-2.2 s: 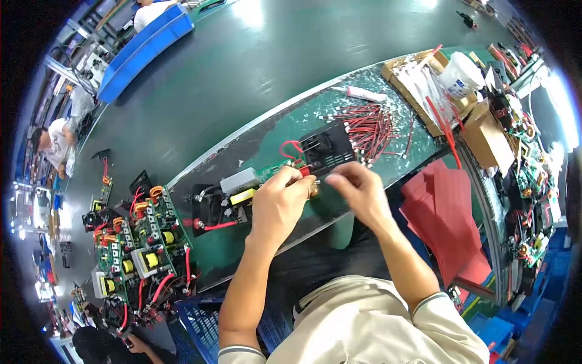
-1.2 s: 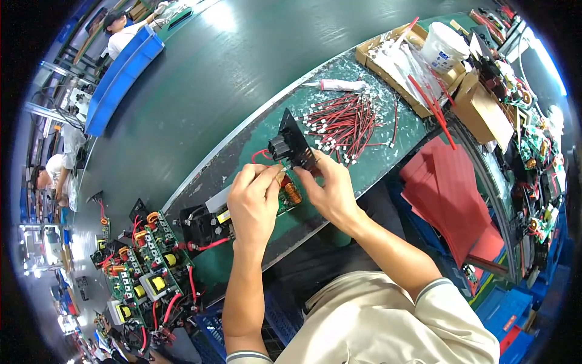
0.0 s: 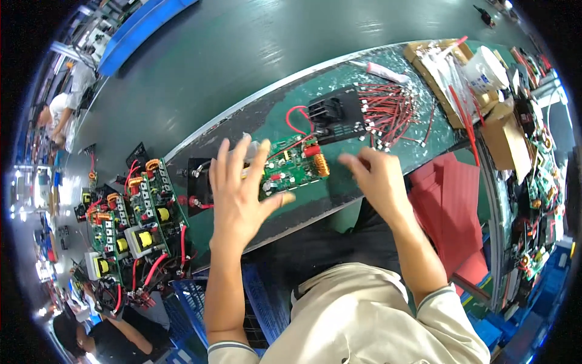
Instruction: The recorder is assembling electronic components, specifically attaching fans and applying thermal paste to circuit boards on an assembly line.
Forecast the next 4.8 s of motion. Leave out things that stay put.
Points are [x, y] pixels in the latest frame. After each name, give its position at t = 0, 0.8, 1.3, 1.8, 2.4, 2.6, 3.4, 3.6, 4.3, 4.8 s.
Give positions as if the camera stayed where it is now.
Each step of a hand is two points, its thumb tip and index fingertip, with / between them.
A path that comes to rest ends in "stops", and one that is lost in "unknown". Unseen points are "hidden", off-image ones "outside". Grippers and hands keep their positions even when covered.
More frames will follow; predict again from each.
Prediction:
long red-handled paste brush: [462, 112] [462, 112] [462, 112] [477, 108] [485, 111] [479, 106] [465, 134] [415, 185] [388, 197] [362, 213]
left hand: [282, 192]/[268, 144] [293, 190]/[266, 147] [280, 188]/[251, 148] [271, 184]/[235, 165] [272, 182]/[236, 161] [274, 182]/[238, 159] [266, 173]/[247, 154] [267, 168]/[249, 148] [276, 163]/[252, 145] [261, 166]/[253, 145]
right hand: [341, 164]/[353, 161] [314, 188]/[315, 153] [435, 180]/[437, 171] [474, 108]/[476, 104] [473, 98]/[471, 95] [468, 96]/[468, 89] [457, 135]/[453, 120] [379, 188]/[378, 170] [343, 190]/[337, 183] [332, 204]/[322, 197]

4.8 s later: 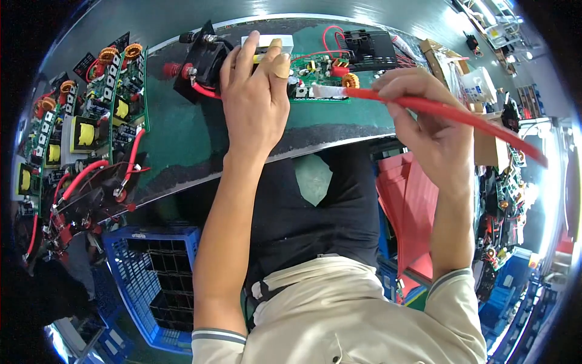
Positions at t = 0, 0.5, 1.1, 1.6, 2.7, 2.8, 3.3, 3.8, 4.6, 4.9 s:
green circuit board assembly with black end panels: [289, 73] [293, 74] [292, 75] [306, 69] [299, 76] [301, 77] [236, 99] [216, 11] outside outside
long red-handled paste brush: [432, 107] [421, 89] [441, 96] [440, 82] [439, 139] [453, 148] [462, 109] [445, 101] [466, 87] [466, 87]
left hand: [286, 63]/[279, 45] [290, 62]/[280, 46] [288, 65]/[280, 49] [298, 67]/[284, 47] [239, 60]/[218, 27] [234, 65]/[217, 36] [191, 84]/[176, 45] unknown
right hand: [388, 102]/[385, 87] [379, 98]/[359, 84] [383, 97]/[374, 80] [414, 79]/[407, 64] [432, 146]/[429, 137] [427, 147]/[428, 139] [449, 109]/[456, 95] [456, 113]/[459, 96] [406, 74]/[398, 57] [306, 111]/[266, 96]

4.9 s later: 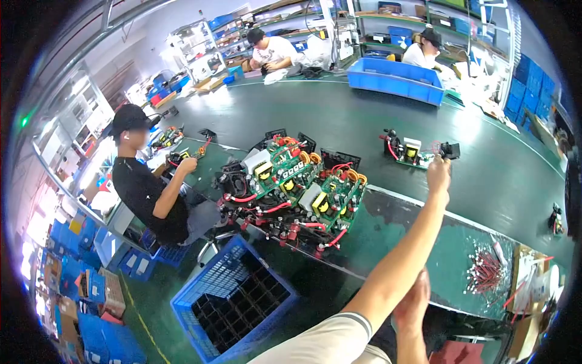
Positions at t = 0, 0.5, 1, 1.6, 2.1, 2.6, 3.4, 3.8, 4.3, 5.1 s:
green circuit board assembly with black end panels: [416, 154] [389, 140] stops
long red-handled paste brush: [516, 292] [520, 292] [523, 292] [518, 306] stops
green circuit board assembly with black end panels: [556, 220] [556, 220] [556, 220] [556, 220] [549, 218] [554, 193] [481, 238] [438, 271] [431, 265] [434, 261]
left hand: [444, 157]/[443, 160] [423, 182]/[422, 179] [428, 201]/[430, 196] [421, 204]/[423, 200] [430, 216]/[429, 212] [429, 213]/[429, 205] [486, 169]/[486, 108] [454, 218]/[459, 199] [431, 214]/[432, 199] [433, 231]/[439, 227]
right hand: [423, 274]/[412, 257] [405, 333]/[407, 323] [501, 312]/[510, 301] [499, 337]/[519, 320] [544, 213]/[552, 216] [562, 182]/[561, 186] [501, 334]/[517, 271] outside/[517, 322] [464, 265]/[472, 251] [454, 233]/[456, 232]

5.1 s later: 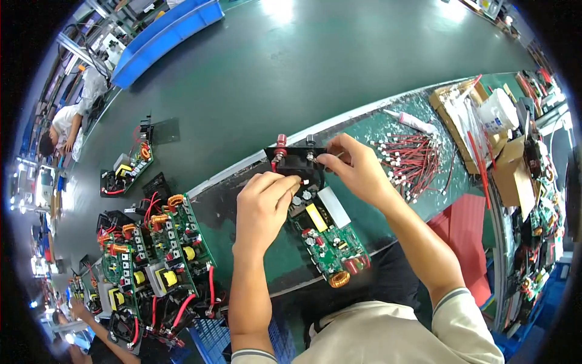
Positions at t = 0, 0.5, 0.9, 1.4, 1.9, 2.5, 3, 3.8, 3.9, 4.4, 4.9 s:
green circuit board assembly with black end panels: [324, 226] [328, 226] [331, 220] stops
left hand: [290, 188]/[294, 179] [305, 181]/[298, 172] [290, 168]/[286, 138] [293, 168]/[290, 140] [318, 210]/[297, 155] [298, 193]/[284, 146] [311, 197]/[308, 181] [318, 222]/[295, 185] [315, 221]/[292, 193] [313, 220]/[289, 197] [306, 223]/[287, 196]
right hand: [324, 158]/[326, 152] [324, 179]/[319, 177] [326, 175]/[318, 172] [324, 177]/[319, 181] [326, 182]/[319, 178] [325, 187]/[320, 184] [328, 178]/[322, 181] [322, 183]/[318, 180] [319, 185]/[316, 184] stops

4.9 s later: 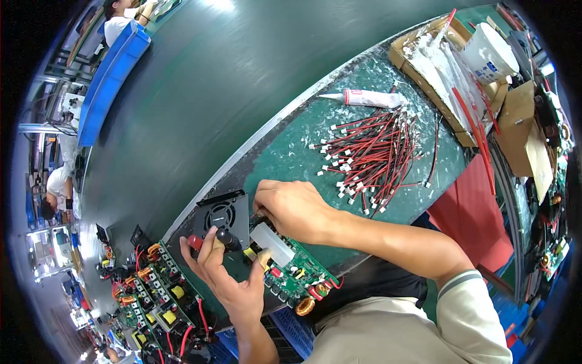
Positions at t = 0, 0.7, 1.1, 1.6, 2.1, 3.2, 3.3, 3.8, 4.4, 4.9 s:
white and pink glue tube: [369, 98] [369, 98] [369, 98] [369, 98] [345, 85] [319, 194] [318, 203] [306, 216] [307, 215] [344, 110]
left hand: [260, 254]/[223, 242] [257, 254]/[221, 244] [258, 253]/[222, 243] [252, 249]/[213, 232] [232, 227]/[165, 200] [258, 235]/[224, 191] [263, 237]/[221, 190] [269, 241]/[225, 195] [270, 240]/[225, 194] [233, 216]/[248, 196]
right hand: [267, 211]/[264, 210] [264, 213]/[264, 211] [265, 213]/[263, 206] [263, 209]/[259, 192] [347, 92]/[340, 62] [323, 184]/[313, 174] [321, 197]/[309, 189] [310, 210]/[297, 206] [311, 208]/[299, 204] [347, 109]/[359, 91]

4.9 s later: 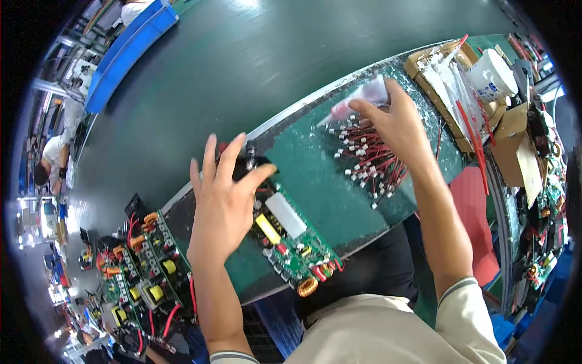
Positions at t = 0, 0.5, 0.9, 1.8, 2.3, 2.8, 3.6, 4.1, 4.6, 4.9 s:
green circuit board assembly with black end panels: [282, 232] [279, 229] [272, 243] [241, 221] [224, 251] [224, 251] [239, 234] stops
white and pink glue tube: [357, 101] [346, 97] stops
red and black wire with white connectors: hidden hidden hidden hidden [335, 123] [310, 194] [262, 196] [263, 192] [262, 191] [248, 199]
left hand: [241, 189]/[259, 170] [245, 173]/[255, 159] [211, 226]/[205, 207] [259, 224]/[229, 174] [289, 202]/[272, 162] [256, 228]/[253, 203] [276, 262]/[262, 232] [275, 256]/[251, 227] [274, 248]/[248, 221] [263, 238]/[244, 214]
right hand: [360, 101]/[371, 88] [328, 268]/[330, 253] [353, 197]/[356, 195] [371, 137]/[360, 133] [374, 131]/[372, 118] [309, 244]/[304, 228] [254, 213]/[256, 206] [256, 212]/[256, 205] [256, 210]/[256, 203] [248, 204]/[252, 197]

